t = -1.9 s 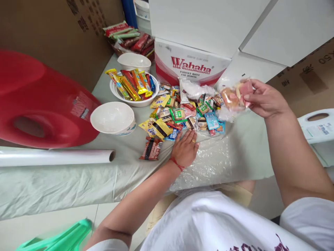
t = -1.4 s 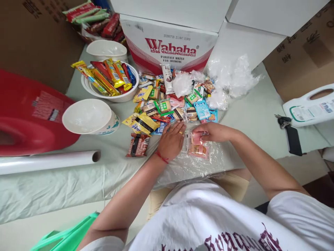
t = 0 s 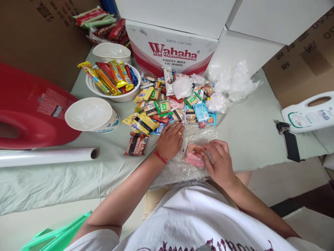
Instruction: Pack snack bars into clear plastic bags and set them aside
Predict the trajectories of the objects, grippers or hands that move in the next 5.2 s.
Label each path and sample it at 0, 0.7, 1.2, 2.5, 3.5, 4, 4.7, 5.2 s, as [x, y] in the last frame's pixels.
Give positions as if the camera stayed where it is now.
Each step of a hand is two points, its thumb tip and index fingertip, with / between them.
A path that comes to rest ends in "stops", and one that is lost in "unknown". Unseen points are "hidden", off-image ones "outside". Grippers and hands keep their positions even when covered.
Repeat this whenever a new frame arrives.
pink snack packets: [195, 155] [194, 148] [199, 151] [184, 149] [189, 147] stops
clear plastic wrap: [190, 162] [190, 162] [190, 162] [190, 162] [195, 156] [193, 153] stops
left hand: [182, 135]/[187, 127] [183, 136]/[187, 127] [183, 135]/[187, 127] [179, 129]/[185, 125] [169, 192]/[175, 176] [163, 167]/[165, 158] [153, 146]/[153, 149] [171, 151]/[169, 150]
right hand: [202, 155]/[197, 145] [192, 155]/[192, 139] [200, 156]/[195, 144] [185, 154]/[180, 141] [212, 168]/[207, 167] [213, 145]/[212, 148] [211, 138]/[215, 145] [208, 140]/[216, 145]

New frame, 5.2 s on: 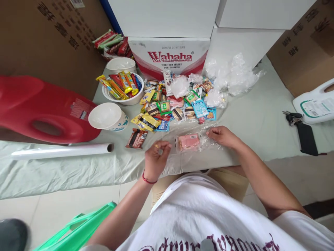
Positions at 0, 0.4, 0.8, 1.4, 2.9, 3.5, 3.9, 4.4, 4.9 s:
pink snack packets: [189, 142] [189, 142] [189, 142] [189, 142] [189, 142] [192, 140] [194, 142] [183, 140] [179, 139]
clear plastic wrap: [188, 144] [191, 142] [188, 143] [190, 141] [188, 135] [193, 139] [194, 141] [185, 138] [185, 140]
left hand: [170, 144]/[169, 143] [181, 172]/[183, 163] [166, 150]/[168, 152] [165, 136]/[165, 143] [161, 131]/[161, 129] [185, 141]/[190, 135] [184, 142]/[191, 139] [174, 136]/[174, 125] [170, 131]/[170, 132]
right hand: [205, 134]/[215, 139] [206, 133]/[214, 139] [206, 134]/[214, 139] [204, 126]/[201, 120] [173, 115]/[175, 115] [179, 122]/[177, 114] [187, 119]/[190, 121] [185, 147]/[177, 142] [186, 149]/[177, 145]

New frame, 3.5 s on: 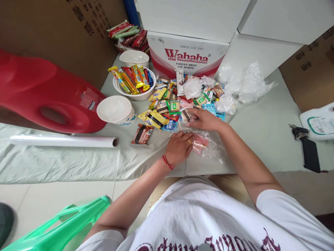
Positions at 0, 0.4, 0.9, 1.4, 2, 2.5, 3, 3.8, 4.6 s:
pink snack packets: [199, 143] [200, 145] [188, 142] [185, 141] [201, 141] [200, 142] [194, 140] [199, 142] [200, 139]
clear plastic wrap: [202, 143] [203, 145] [194, 140] [192, 142] [208, 144] [208, 148] [194, 138] [199, 143] [199, 140]
left hand: [193, 144]/[197, 138] [191, 144]/[198, 143] [180, 137]/[181, 126] [179, 132]/[178, 133] [199, 144]/[196, 138] [198, 148]/[197, 137] [196, 150]/[200, 142] [197, 159]/[201, 145] [195, 145]/[199, 134]
right hand: [188, 124]/[186, 115] [197, 122]/[199, 124] [191, 150]/[183, 143] [192, 151]/[183, 147] [207, 160]/[200, 156] [220, 154]/[221, 155] [198, 135]/[196, 138] [207, 146]/[201, 135] [214, 144]/[204, 132]

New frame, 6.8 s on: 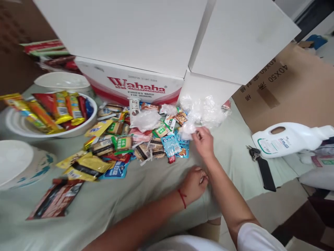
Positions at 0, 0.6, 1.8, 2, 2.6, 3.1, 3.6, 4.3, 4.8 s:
clear plastic wrap: [188, 130] [173, 156] [175, 170] [180, 167] [173, 164] [182, 167] [182, 173] [167, 211] [172, 218]
left hand: [205, 179]/[208, 184] [161, 162]/[159, 163] [168, 170]/[165, 158] [160, 168]/[162, 159] [166, 171]/[168, 167] [152, 166]/[153, 166] [157, 168]/[154, 167] outside [165, 217]/[168, 224]
right hand: [192, 132]/[192, 132] [179, 159]/[183, 155] [183, 162]/[186, 162] [193, 160]/[196, 159] [183, 159]/[185, 161] [205, 162]/[207, 161] [208, 165]/[208, 164] [202, 198]/[203, 193] [200, 200]/[199, 201]

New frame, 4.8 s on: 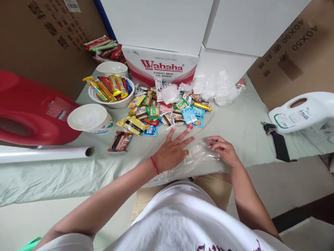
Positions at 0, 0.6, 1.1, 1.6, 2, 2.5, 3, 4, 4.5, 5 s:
clear plastic wrap: [192, 158] [184, 154] [181, 156] [185, 156] stops
green cracker packets: [182, 105] [182, 105] [182, 105] [182, 105] [182, 105] [182, 105] [182, 105] [179, 110] [179, 114] [180, 121]
left hand: [187, 155]/[190, 159] [166, 139]/[159, 153] [164, 146]/[162, 155] [138, 157]/[130, 156] [186, 146]/[186, 140] [177, 149]/[173, 137] [169, 146]/[170, 135] stops
right hand: [213, 149]/[212, 151] [220, 149]/[219, 152] [210, 149]/[200, 148] [213, 161]/[207, 153] [194, 152]/[194, 137] [216, 136]/[214, 134] [180, 113]/[179, 115] [178, 116]/[178, 107] [181, 120]/[174, 112] [182, 126]/[177, 121]

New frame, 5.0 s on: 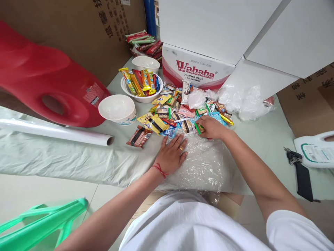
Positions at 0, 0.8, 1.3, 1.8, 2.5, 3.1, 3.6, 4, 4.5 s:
clear plastic wrap: [201, 165] [201, 165] [201, 165] [201, 165] [201, 165] [184, 163] [182, 163] [187, 158] [183, 161]
green cracker packets: [199, 128] [186, 122] [209, 136] [189, 159] stops
left hand: [186, 152]/[188, 141] [186, 153]/[188, 141] [186, 152]/[188, 141] [181, 147]/[185, 141] [179, 147]/[183, 138] [179, 142]/[181, 144] [163, 185]/[172, 189] [178, 146]/[170, 135] [173, 138]/[168, 147]
right hand: [200, 134]/[197, 127] [184, 130]/[189, 123] [202, 148]/[202, 134] [190, 165]/[186, 152] [189, 192]/[193, 164] [199, 162]/[194, 159] [197, 152]/[195, 155] stops

